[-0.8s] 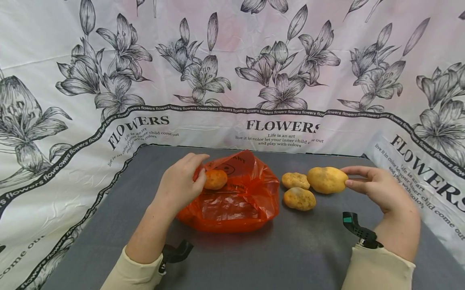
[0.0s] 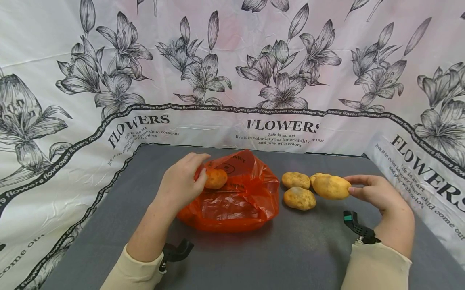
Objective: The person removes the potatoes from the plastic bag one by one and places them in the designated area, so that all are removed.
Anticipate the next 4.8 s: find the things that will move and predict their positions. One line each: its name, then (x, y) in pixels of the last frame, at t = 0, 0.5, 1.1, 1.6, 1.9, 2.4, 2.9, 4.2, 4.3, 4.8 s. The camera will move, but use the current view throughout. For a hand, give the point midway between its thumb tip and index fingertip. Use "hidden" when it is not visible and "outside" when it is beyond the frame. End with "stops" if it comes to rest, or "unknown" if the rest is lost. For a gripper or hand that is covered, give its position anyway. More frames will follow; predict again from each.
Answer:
oblong yellow potato: (332, 188) (333, 193) (333, 200) stops
right hand: (348, 183) (349, 189) (349, 195) (347, 197) (346, 196) (345, 195) (351, 193) (322, 168) (317, 167) (297, 169)

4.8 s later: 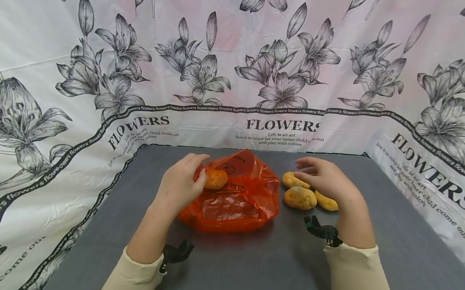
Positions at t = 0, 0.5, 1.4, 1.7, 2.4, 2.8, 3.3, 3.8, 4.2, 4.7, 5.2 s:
red plastic bag: (232, 197) (232, 197) (231, 197) (232, 197) (231, 198) (231, 197) (232, 188) (234, 192) stops
right hand: (296, 168) (282, 172) (255, 178) (244, 184) (232, 196) (227, 201) (218, 206) (213, 212) (214, 213) (214, 216) (213, 217)

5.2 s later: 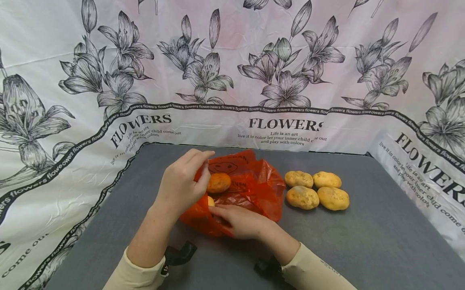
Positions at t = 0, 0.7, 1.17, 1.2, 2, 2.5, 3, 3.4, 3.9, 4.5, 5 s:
plump yellow potato: (209, 202) (208, 204) (208, 209) (208, 209) (214, 210) (217, 214) (220, 215) (222, 212) (228, 203) (236, 193) (244, 188)
red plastic bag: (237, 193) (237, 193) (236, 192) (237, 193) (238, 190) (239, 187) (239, 185) (237, 182) (235, 184) (233, 211) (233, 206)
right hand: (216, 216) (215, 214) (213, 214) (214, 214) (218, 210) (225, 211) (227, 213) (230, 208) (235, 201) (243, 192) (253, 188)

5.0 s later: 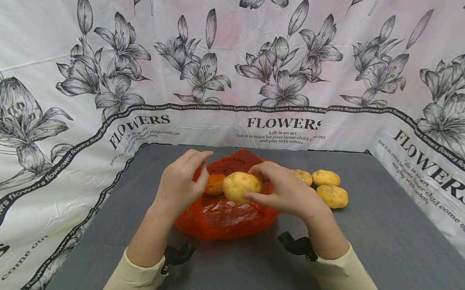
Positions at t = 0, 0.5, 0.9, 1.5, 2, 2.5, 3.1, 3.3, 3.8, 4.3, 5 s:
plump yellow potato: (243, 188) (255, 184) (272, 182) (282, 181) (295, 187) (299, 197) (301, 207) (302, 209) (302, 211) (305, 215) (303, 216)
right hand: (251, 187) (263, 184) (279, 181) (289, 178) (301, 182) (307, 194) (310, 206) (310, 208) (309, 211) (313, 215) (313, 216)

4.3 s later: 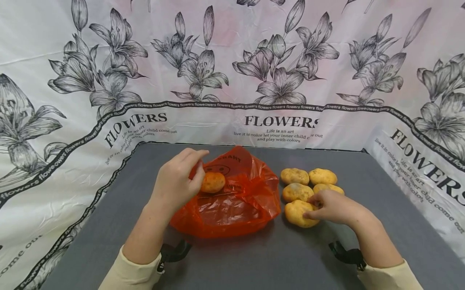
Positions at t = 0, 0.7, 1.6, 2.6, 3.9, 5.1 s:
plump yellow potato: (302, 213) (299, 215) (299, 215) (300, 216) (287, 219) (287, 219)
right hand: (309, 214) (309, 215) (309, 215) (309, 212) (298, 196) (266, 192)

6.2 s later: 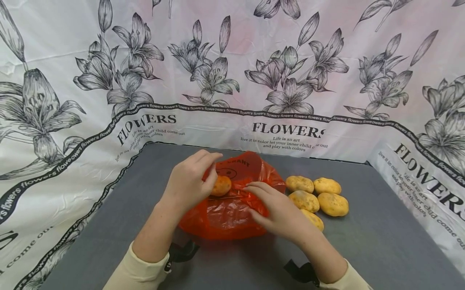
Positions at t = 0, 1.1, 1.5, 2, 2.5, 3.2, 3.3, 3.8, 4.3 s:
small yellow potato: (220, 186) (220, 186) (220, 186) (220, 186) (220, 186) (221, 188) (221, 189) (220, 198) (221, 202)
right hand: (248, 199) (234, 194) (231, 194) (231, 191) (227, 193) (227, 196) (227, 196) (229, 197) (229, 201)

